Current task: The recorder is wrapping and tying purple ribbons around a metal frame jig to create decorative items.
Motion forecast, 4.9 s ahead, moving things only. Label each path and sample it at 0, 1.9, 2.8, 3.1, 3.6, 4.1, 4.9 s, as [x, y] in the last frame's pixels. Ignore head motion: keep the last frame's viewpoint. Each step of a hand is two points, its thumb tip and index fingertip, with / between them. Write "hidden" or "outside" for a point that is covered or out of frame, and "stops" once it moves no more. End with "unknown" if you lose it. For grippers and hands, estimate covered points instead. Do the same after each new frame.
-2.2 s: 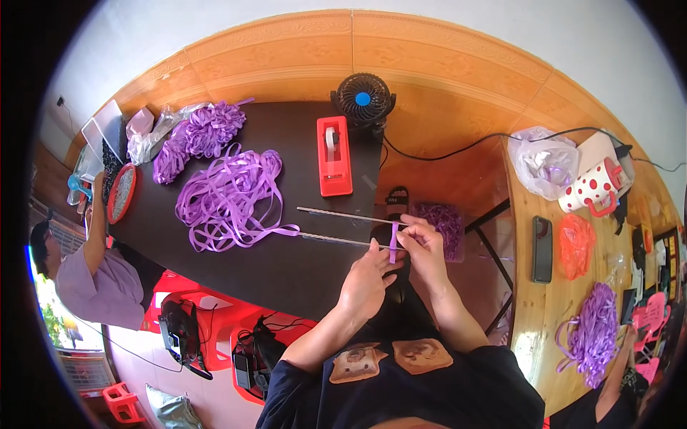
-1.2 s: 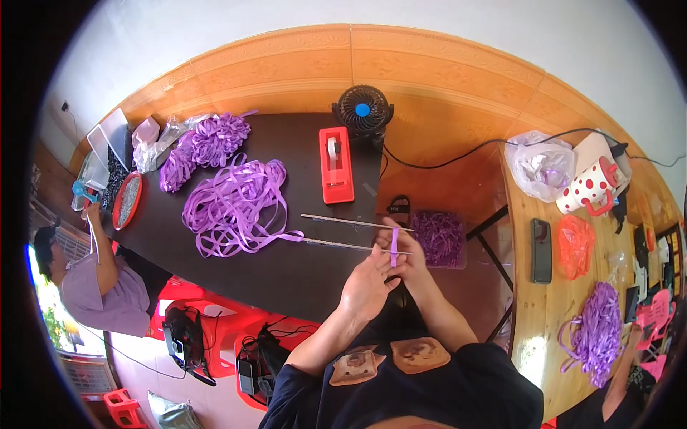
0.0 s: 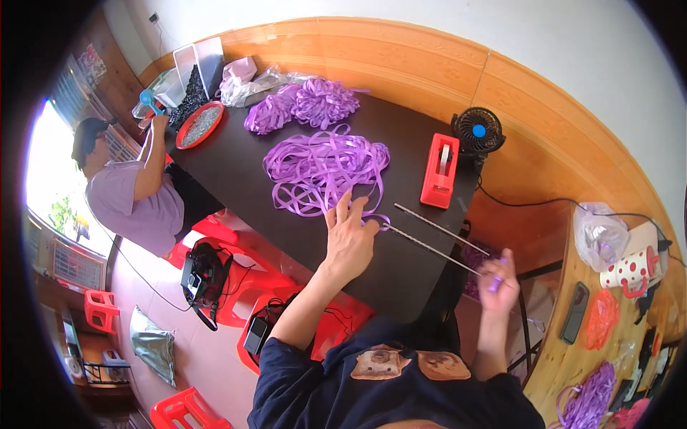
purple ribbon: [374, 218] [461, 290] [473, 319] [468, 317] [471, 282] [464, 249] [444, 296]
left hand: [370, 234]/[372, 230] [465, 266]/[475, 267] [474, 315]/[479, 308] [471, 317]/[475, 314] [464, 280]/[469, 279] [457, 265]/[460, 260] [429, 337]/[434, 335]
right hand: [509, 265]/[509, 249] [450, 309]/[463, 284] [489, 314]/[490, 309] [490, 305]/[491, 297] [490, 252]/[490, 245] [467, 237]/[468, 231] [433, 315]/[432, 314]

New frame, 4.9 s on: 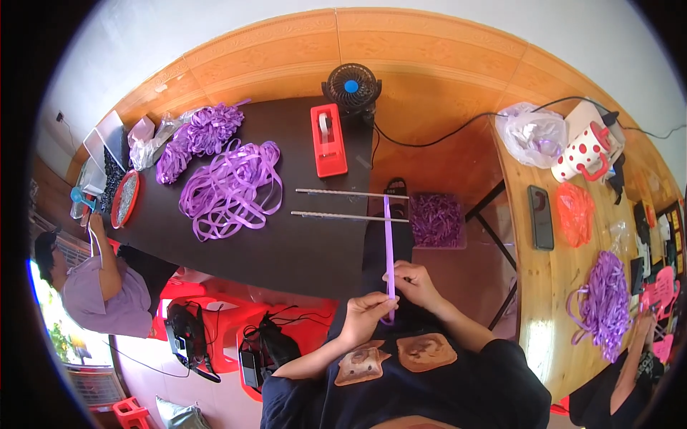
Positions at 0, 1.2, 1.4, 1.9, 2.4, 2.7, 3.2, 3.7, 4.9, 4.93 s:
purple ribbon: [390, 257] [382, 266] [384, 266] [384, 258] [385, 257] [390, 248] [389, 194] [390, 218] [388, 236] [388, 235]
left hand: [392, 303]/[397, 299] [380, 304]/[378, 297] [382, 301]/[380, 292] [384, 297]/[382, 296] [382, 299]/[381, 297] [385, 287]/[393, 277] [390, 226]/[387, 214] [388, 215]/[392, 207] [388, 286]/[388, 290] [387, 287]/[387, 291]
right hand: [389, 280]/[388, 279] [378, 335]/[380, 335] [377, 336]/[379, 335] [401, 289]/[401, 285] [387, 281]/[380, 273] [389, 236]/[384, 224] [387, 171]/[384, 175] [392, 219]/[390, 225] [388, 251]/[383, 258] [388, 252]/[384, 258]

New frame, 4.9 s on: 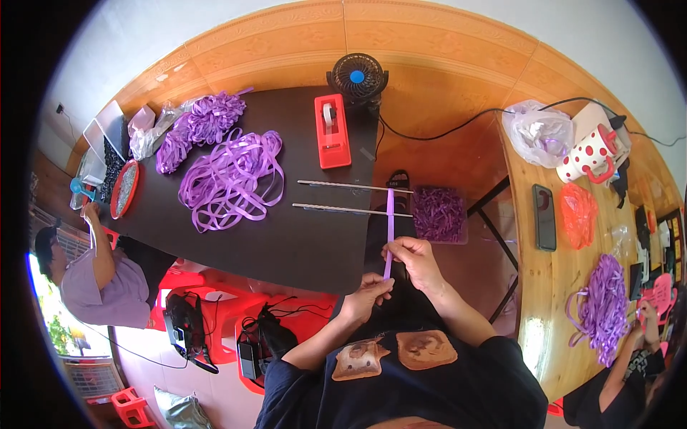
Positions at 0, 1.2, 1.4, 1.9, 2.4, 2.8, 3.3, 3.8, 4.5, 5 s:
purple ribbon: [391, 230] [393, 193] [391, 202] [388, 209] stops
left hand: [388, 281]/[388, 285] [390, 225]/[388, 214] [390, 214]/[380, 198] [390, 218]/[396, 211] [388, 218]/[396, 216] [380, 218]/[393, 221] [359, 210]/[394, 215] [365, 208]/[400, 217] [365, 209]/[396, 211] [368, 212]/[399, 217]
right hand: [391, 246]/[386, 253] [390, 167]/[391, 171] [388, 184]/[388, 189] [401, 220]/[396, 210] [389, 232]/[384, 229] [389, 230]/[384, 233] [400, 238]/[395, 236] [335, 139]/[339, 149] [340, 165]/[342, 169] [397, 179]/[401, 184]

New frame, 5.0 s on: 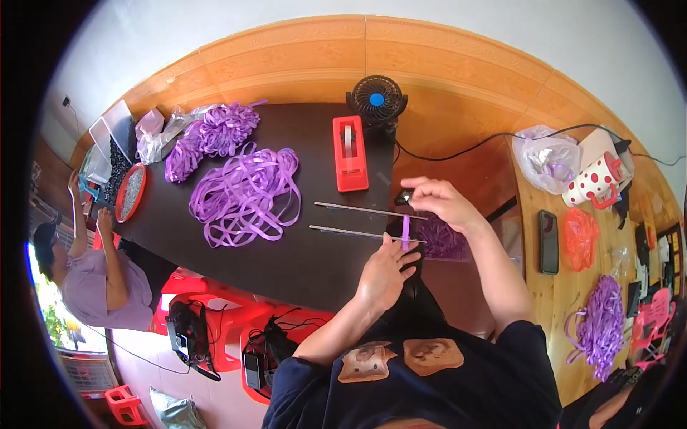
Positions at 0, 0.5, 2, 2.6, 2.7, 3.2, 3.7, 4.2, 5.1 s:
left hand: [383, 236]/[413, 241] [382, 240]/[409, 242] [392, 240]/[409, 242] [389, 244]/[409, 240] [390, 244]/[409, 242] [391, 245]/[410, 242] stops
right hand: [413, 204]/[416, 209] [410, 233]/[414, 233] [400, 225]/[420, 225] [422, 229]/[407, 224] [418, 231]/[404, 222] [428, 231]/[426, 233] [416, 238]/[410, 226] [434, 230]/[434, 227] [399, 225]/[406, 200]

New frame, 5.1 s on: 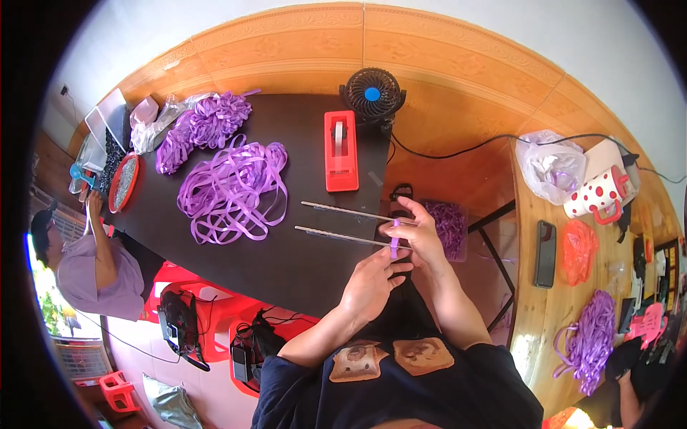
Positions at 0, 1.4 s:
right hand: [390, 229]/[399, 201] [390, 233]/[384, 207]

